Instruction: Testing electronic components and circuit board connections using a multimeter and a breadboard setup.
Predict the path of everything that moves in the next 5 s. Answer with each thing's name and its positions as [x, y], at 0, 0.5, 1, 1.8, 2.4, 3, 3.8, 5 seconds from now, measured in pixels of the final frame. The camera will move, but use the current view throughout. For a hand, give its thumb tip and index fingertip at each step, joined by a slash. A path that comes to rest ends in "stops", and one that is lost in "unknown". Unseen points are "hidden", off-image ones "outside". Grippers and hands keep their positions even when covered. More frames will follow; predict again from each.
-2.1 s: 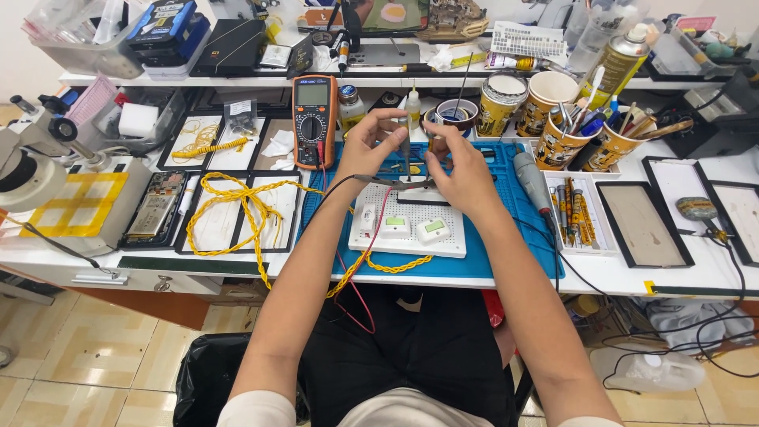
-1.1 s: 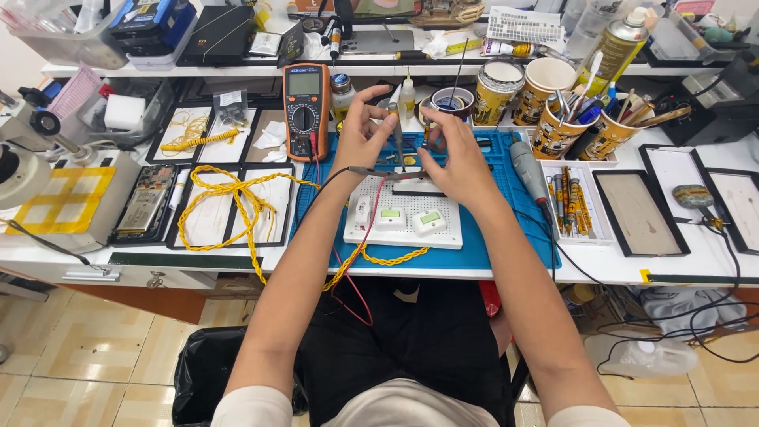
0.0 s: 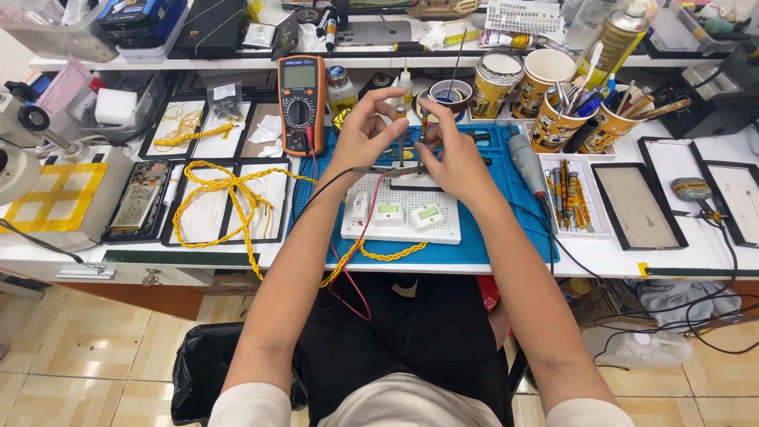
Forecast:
left hand: [406, 121]/[400, 89] [409, 115]/[409, 91] [405, 122]/[404, 100] [392, 111]/[380, 81] [398, 117]/[385, 79] [414, 136]/[403, 87] [416, 132]/[405, 89] [396, 118]/[394, 91]
right hand: [419, 148]/[422, 102] [417, 145]/[420, 102] [416, 147]/[418, 101] [416, 145]/[414, 118] [415, 145]/[412, 108] [424, 141]/[427, 99] [418, 143]/[416, 102] [421, 142]/[423, 112]

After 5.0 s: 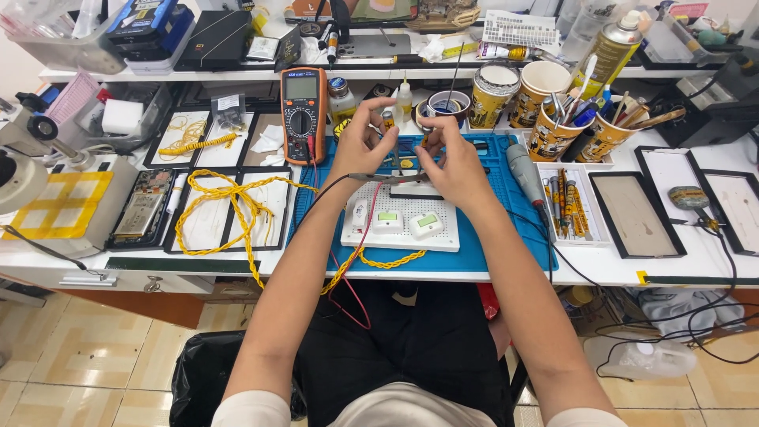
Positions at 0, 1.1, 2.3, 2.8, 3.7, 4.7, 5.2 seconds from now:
yellow-handled precision screwdriver: [393, 136] [391, 136] [393, 135] [410, 143] [419, 143] [408, 141] [408, 138]
left hand: [395, 128]/[393, 101] [390, 130]/[388, 98] [392, 133]/[384, 93] [413, 145]/[408, 106] [415, 154]/[416, 116] [410, 142]/[406, 104] [410, 143]/[413, 107]
right hand: [419, 151]/[422, 122] [421, 146]/[422, 125] [423, 145]/[423, 129] [416, 160]/[413, 114] [419, 154]/[423, 148] [416, 158]/[419, 146] [426, 145]/[437, 118]

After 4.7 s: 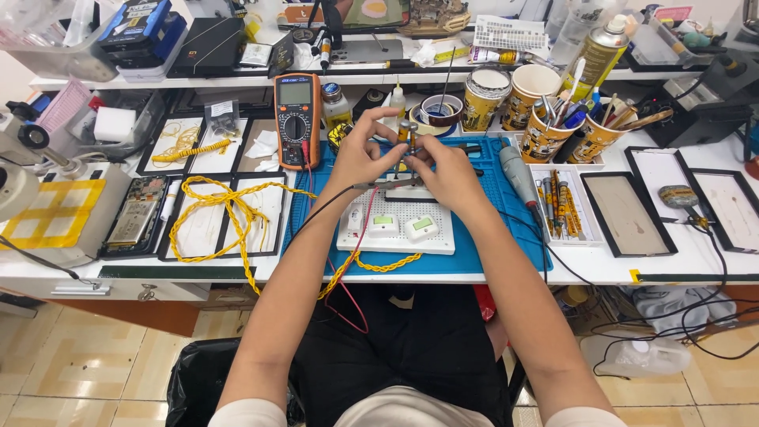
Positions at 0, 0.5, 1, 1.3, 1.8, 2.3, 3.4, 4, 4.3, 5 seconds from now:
yellow-handled precision screwdriver: [401, 145] [401, 142] [395, 143] [385, 142] stops
yellow-handled precision screwdriver: [413, 144] [423, 135] [419, 138] [418, 141] [424, 144] [404, 159] [418, 158] [420, 156] [422, 151] hidden
multimeter probe with black lead: [372, 185] [372, 185] [372, 185] [372, 185] [372, 185] [372, 185] [372, 185] [372, 185] [364, 176] [380, 138]
multimeter probe with red lead: [396, 184] [396, 184] [396, 184] [396, 184] [396, 184] [400, 183] [430, 132] [438, 140] [443, 143] [433, 141]
left hand: [403, 146]/[398, 109] [403, 147]/[405, 111] [399, 145]/[403, 121] [386, 131]/[382, 117] [383, 130]/[378, 116] [382, 131]/[376, 114] [381, 132]/[375, 114] [382, 144]/[375, 107] [371, 198]/[377, 145] [396, 144]/[394, 143]
right hand: [409, 161]/[411, 150] [419, 148]/[429, 122] [414, 153]/[420, 110] [413, 153]/[420, 113] [421, 145]/[428, 123] [393, 199]/[397, 133] [427, 147]/[427, 117] [419, 149]/[427, 120] [422, 146]/[425, 120] [414, 149]/[416, 125]

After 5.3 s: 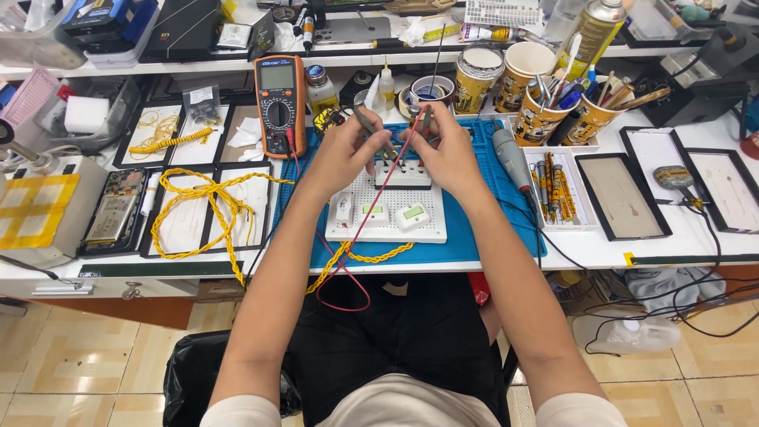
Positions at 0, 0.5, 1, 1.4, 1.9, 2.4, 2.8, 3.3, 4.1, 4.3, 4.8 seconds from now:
yellow-handled precision screwdriver: [370, 126] [370, 126] [370, 126] [370, 126] [370, 126] [368, 124] [389, 124] [378, 126] [376, 127] [372, 123] [380, 130]
yellow-handled precision screwdriver: hidden hidden hidden hidden hidden [384, 138] [399, 130] [406, 127] [405, 126] stops
multimeter probe with black lead: [371, 129] [389, 132] [406, 136] [394, 141] [394, 141] [372, 137] [382, 149] [382, 150] [375, 147] stops
multimeter probe with red lead: [426, 125] [425, 124] [431, 128] [430, 135] [386, 172] stops
left hand: [389, 132]/[384, 135] [405, 142]/[404, 128] [416, 150]/[407, 128] [403, 190]/[400, 159] [232, 85]/[244, 73] [365, 130]/[371, 108] [397, 124]/[391, 107] [382, 125]/[383, 99] [377, 123]/[384, 92] [376, 122]/[377, 88] [384, 121]/[393, 92]
right hand: [407, 134]/[409, 107] [407, 132]/[412, 107] [409, 136]/[408, 104] [405, 140]/[403, 112] [416, 127]/[404, 110] [395, 139]/[387, 121] [394, 148]/[398, 117] [403, 139]/[402, 101] [404, 145]/[402, 101] [400, 148]/[393, 105] [400, 146]/[395, 107]

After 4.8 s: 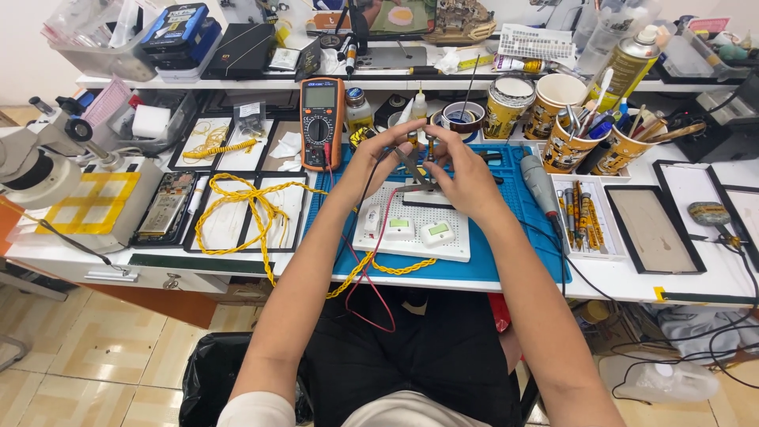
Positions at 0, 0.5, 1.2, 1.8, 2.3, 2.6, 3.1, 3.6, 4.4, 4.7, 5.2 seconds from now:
left hand: [417, 141]/[427, 115] [418, 150]/[416, 118] [422, 153]/[416, 118] [420, 150]/[419, 121] [421, 152]/[424, 125] [409, 144]/[404, 117] [408, 145]/[405, 125] [409, 155]/[409, 128] [416, 145]/[426, 128] [404, 147]/[424, 120] [391, 144]/[395, 127]
right hand: [430, 166]/[428, 129] [432, 164]/[430, 127] [426, 168]/[439, 116] [432, 160]/[434, 125] [439, 156]/[440, 133] [425, 167]/[420, 140] [425, 165]/[422, 135] [427, 163]/[422, 137] [438, 156]/[437, 126] [434, 153]/[430, 134] [434, 154]/[430, 133]

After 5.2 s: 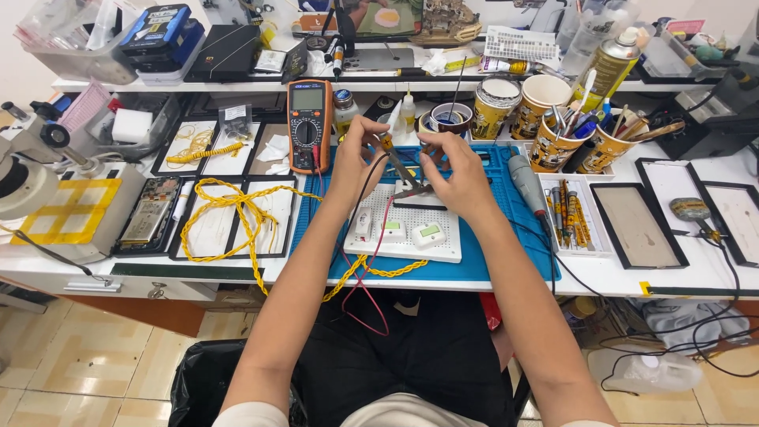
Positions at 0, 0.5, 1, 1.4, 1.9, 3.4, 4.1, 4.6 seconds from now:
yellow-handled precision screwdriver: [427, 155] [409, 153] [407, 157] hidden hidden hidden hidden hidden
multimeter probe with red lead: [410, 192] [410, 192] [411, 191] [424, 175] [453, 147] [425, 160] [421, 148] [419, 152]
left hand: [380, 146]/[384, 129] [396, 140]/[387, 128] [402, 145]/[385, 128] [403, 145]/[385, 128] [403, 145]/[387, 129] [416, 152]/[413, 130] [414, 144]/[413, 115] [419, 151]/[420, 107]
right hand: [424, 155]/[419, 135] [419, 169]/[416, 126] [431, 199]/[414, 168] [418, 176]/[413, 170] [436, 150]/[435, 152] [427, 144]/[410, 123] [423, 157]/[422, 118] [420, 169]/[422, 126]

